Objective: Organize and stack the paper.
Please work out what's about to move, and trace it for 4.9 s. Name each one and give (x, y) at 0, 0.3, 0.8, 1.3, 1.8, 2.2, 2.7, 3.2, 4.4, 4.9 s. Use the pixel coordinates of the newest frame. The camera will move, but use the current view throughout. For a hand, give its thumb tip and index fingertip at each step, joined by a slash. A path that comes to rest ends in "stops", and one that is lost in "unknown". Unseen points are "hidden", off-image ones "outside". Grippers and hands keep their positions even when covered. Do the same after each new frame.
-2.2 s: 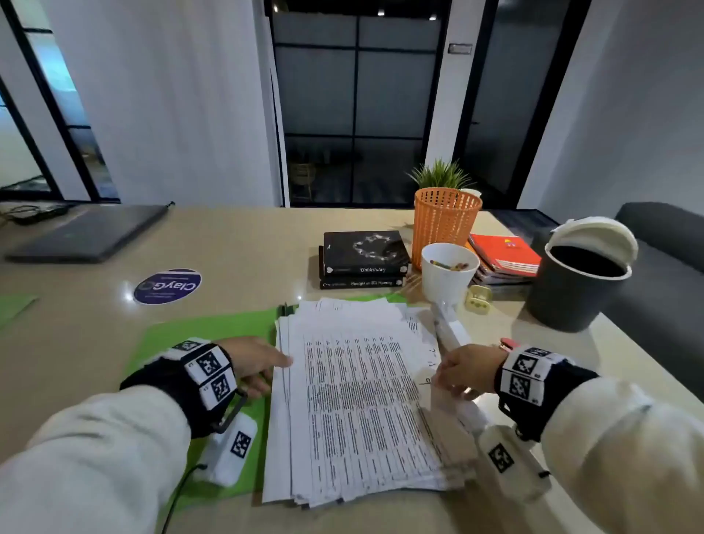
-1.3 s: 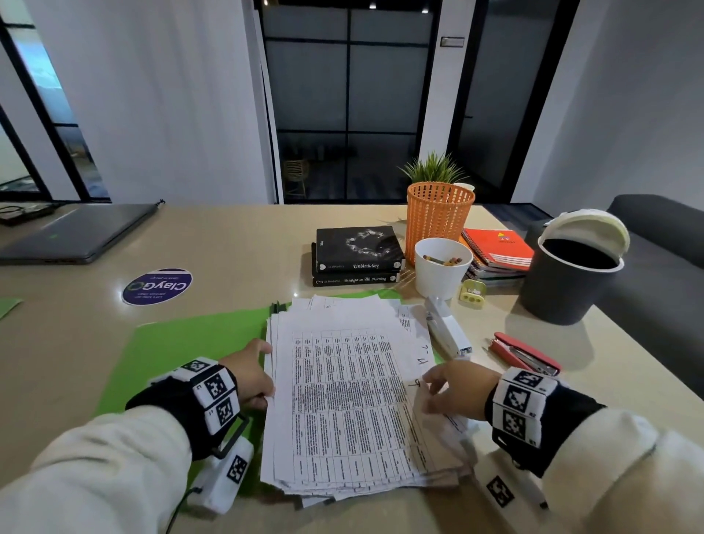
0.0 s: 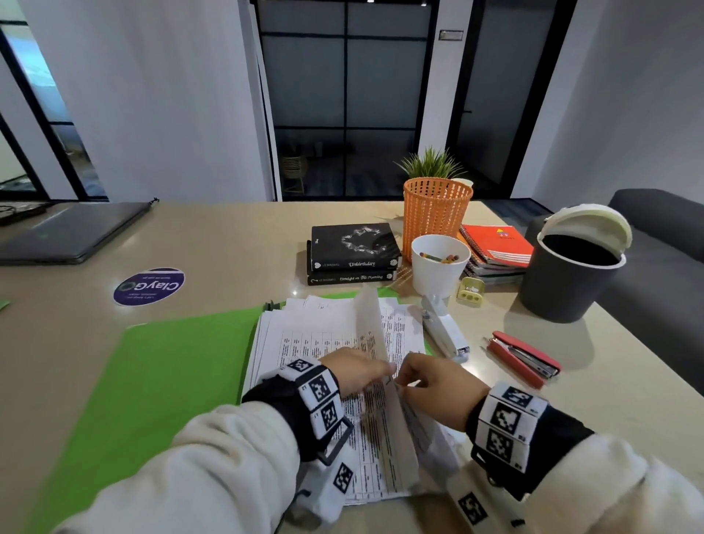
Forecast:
stack of printed papers: (347, 396) (349, 400) (350, 406) (349, 402) (365, 419) (368, 412) (345, 427) stops
printed sheet numbered 4: hidden hidden (400, 388) (397, 385) (430, 276) (430, 258) (352, 346) (321, 378) (329, 386) (330, 380)
left hand: (398, 363)/(379, 385) (408, 368)/(361, 367) (390, 377)/(367, 371) (373, 384)/(358, 381) (370, 356)/(367, 353) (386, 367)/(380, 362) (301, 351)/(295, 346) (237, 371)/(257, 343) (347, 462)/(365, 387) (365, 434)/(366, 415)
right hand: (399, 384)/(396, 382) (409, 374)/(417, 379) (412, 374)/(418, 373) (424, 394)/(441, 409) (509, 312)/(504, 325) (504, 301)/(493, 314) (428, 361)/(424, 376) (415, 392)/(413, 391) (404, 398)/(408, 392) (406, 406)/(408, 393)

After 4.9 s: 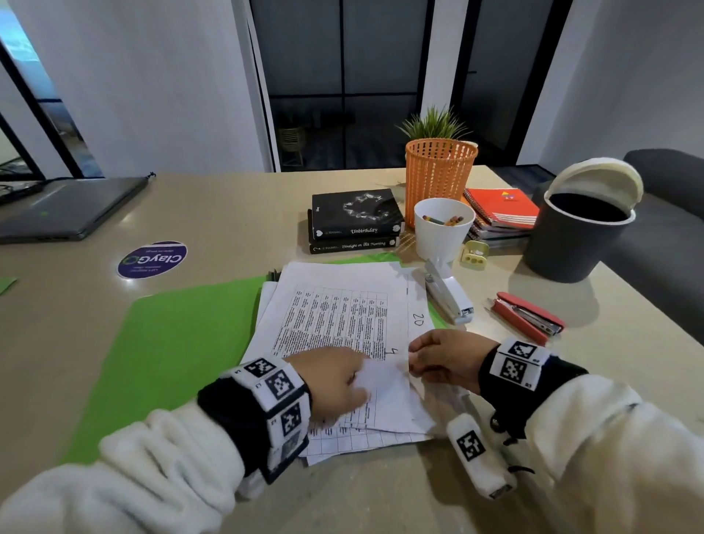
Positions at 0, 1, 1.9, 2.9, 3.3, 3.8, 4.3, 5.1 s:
stack of printed papers: (354, 372) (354, 372) (354, 372) (354, 372) (347, 376) (356, 380) (348, 381) (370, 388)
printed sheet numbered 4: (336, 341) (325, 341) (324, 338) (324, 336) (320, 334) (318, 332) (322, 335) (320, 326)
printed sheet numbered 5: hidden hidden (381, 382) (383, 379) (379, 377) (379, 371) (378, 364) (480, 246)
left hand: (371, 389)/(371, 373) (372, 437)/(379, 378) (360, 374)/(362, 367) (369, 415)/(378, 383) (375, 417)/(376, 385) (362, 366)/(342, 376) (382, 381)/(371, 374) (372, 370)/(362, 361)
right hand: (410, 365)/(412, 352) (408, 363)/(409, 352) (411, 366)/(409, 353) (411, 371)/(403, 337) (414, 373)/(402, 333) (404, 348)/(409, 359) (393, 361)/(401, 376) (576, 257)/(571, 254)

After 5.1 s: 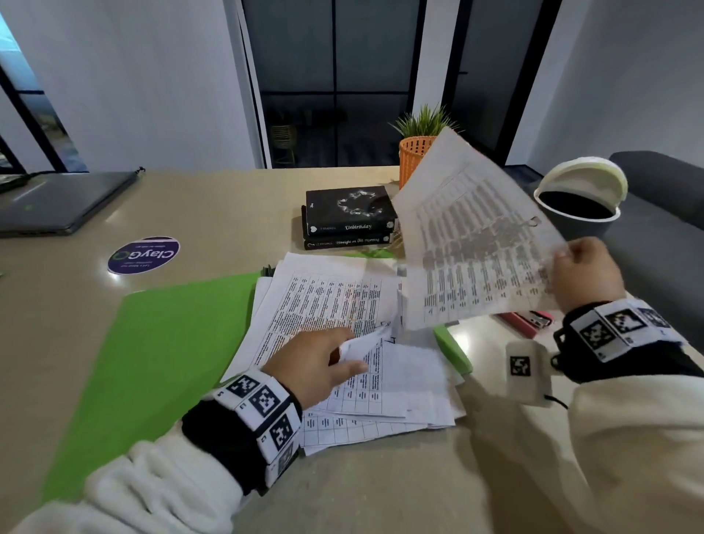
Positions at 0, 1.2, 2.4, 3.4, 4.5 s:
stack of printed papers: (368, 380) (368, 380) (368, 380) (368, 380) (338, 375)
printed sheet numbered 4: (317, 319) (312, 314) (299, 313) (296, 314) (291, 309)
printed sheet numbered 5: (473, 240) (462, 242) (358, 337) (364, 341) hidden
left hand: (368, 362)/(358, 353) (336, 309)/(332, 330) (341, 311)/(335, 327) (319, 336)/(326, 327) (315, 334)/(320, 281)
right hand: (565, 251)/(560, 249) (549, 263)/(543, 265) (391, 331)/(388, 335) (389, 334)/(397, 344) (356, 364)/(378, 363)

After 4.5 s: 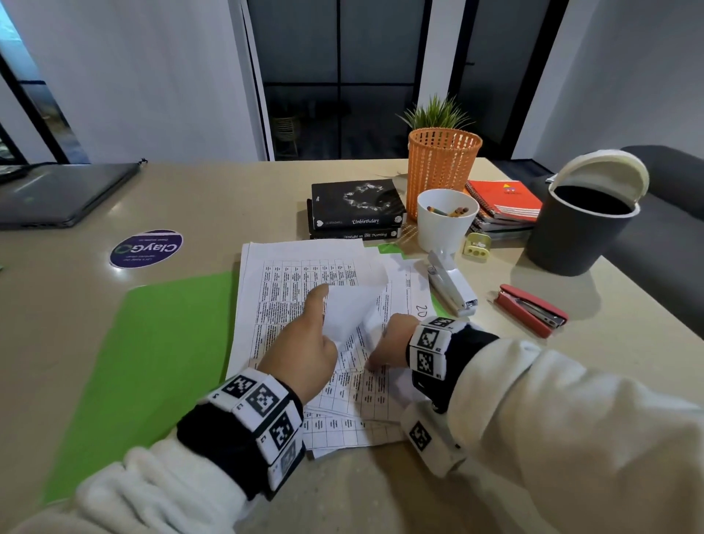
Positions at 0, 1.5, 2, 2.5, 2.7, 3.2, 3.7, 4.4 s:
stack of printed papers: (350, 377) (370, 377) (358, 391) stops
printed sheet numbered 4: (299, 306) (302, 310) (302, 311) (301, 309) (300, 309) (303, 310) (323, 317) (324, 315)
printed sheet numbered 7: hidden hidden (368, 354) (368, 354) (365, 356) (386, 335) (464, 299) (496, 234)
left hand: (323, 332)/(329, 277) (376, 362)/(359, 307) (336, 335)/(336, 331) (338, 337)/(337, 329) (338, 338)/(338, 330) (342, 341)/(344, 331) (375, 388)/(371, 352) (364, 344)/(359, 341)
right hand: (365, 363)/(388, 362) (375, 320)/(378, 305) (417, 352)/(410, 346) (406, 347)/(411, 341) (399, 344)/(403, 338) (431, 312)/(430, 318) (538, 270)/(536, 274) (604, 234)/(598, 232)

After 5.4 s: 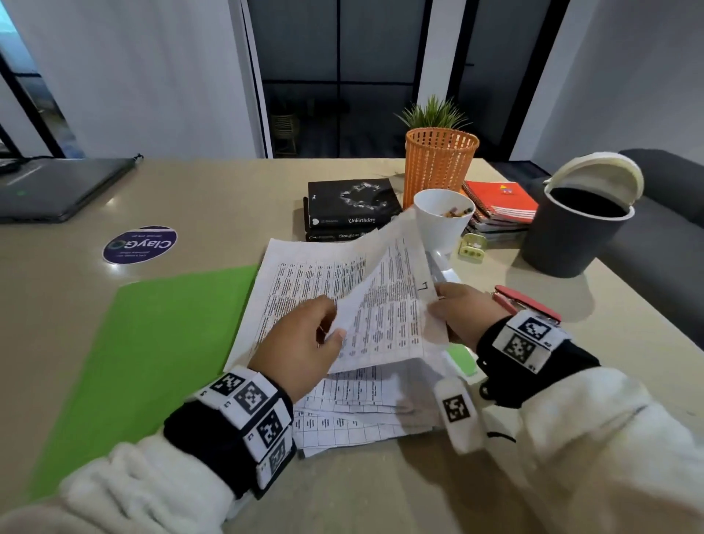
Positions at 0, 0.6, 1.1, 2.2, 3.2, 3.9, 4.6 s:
stack of printed papers: (354, 391) (354, 391) (354, 391) (351, 371) (344, 374) (335, 378) (342, 370)
printed sheet numbered 7: (380, 308) (387, 328) (383, 317) hidden hidden hidden hidden
left hand: (344, 324)/(334, 333) (371, 373)/(367, 338) (372, 383)/(358, 311) (323, 339)/(357, 313) (385, 391)/(368, 319) (376, 363)/(368, 327) (338, 317)/(338, 303)
right hand: (436, 311)/(415, 303) (381, 303)/(387, 324) (382, 328)/(374, 322) (394, 325)/(399, 329) (390, 319)/(394, 316) (373, 331)/(388, 336) (390, 351)/(401, 355)

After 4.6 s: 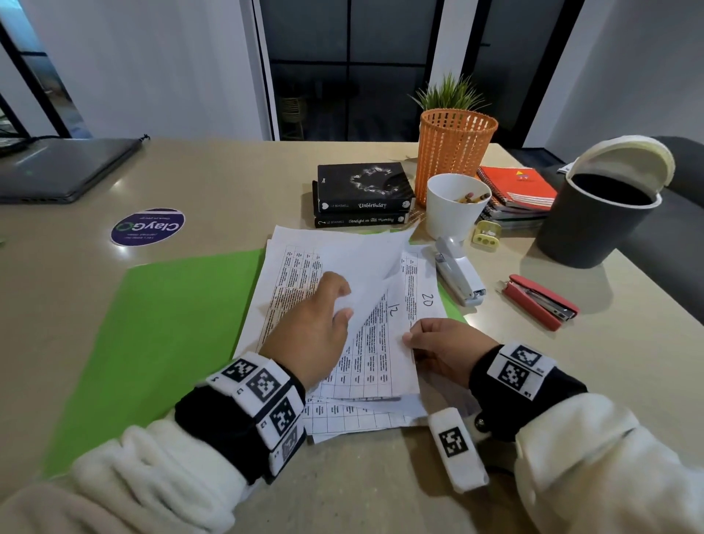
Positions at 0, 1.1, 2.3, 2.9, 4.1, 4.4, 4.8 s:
stack of printed papers: (357, 358) (366, 371) (362, 363) (368, 388) (382, 362) (378, 361) (374, 361)
printed sheet numbered 10: hidden (376, 354) (368, 341) (387, 336) (517, 211) (511, 214) (509, 224)
left hand: (349, 304)/(349, 289) (360, 333)/(358, 336) (341, 292)/(346, 275) (343, 315)/(363, 301) (367, 323)/(376, 310) (344, 300)/(357, 271) (343, 311)/(356, 307)
right hand: (400, 339)/(413, 344) (403, 346)/(412, 348) (410, 353)/(422, 350) (416, 320)/(418, 330) (627, 218)/(621, 217) (622, 224)/(614, 221) (617, 233)/(609, 229)

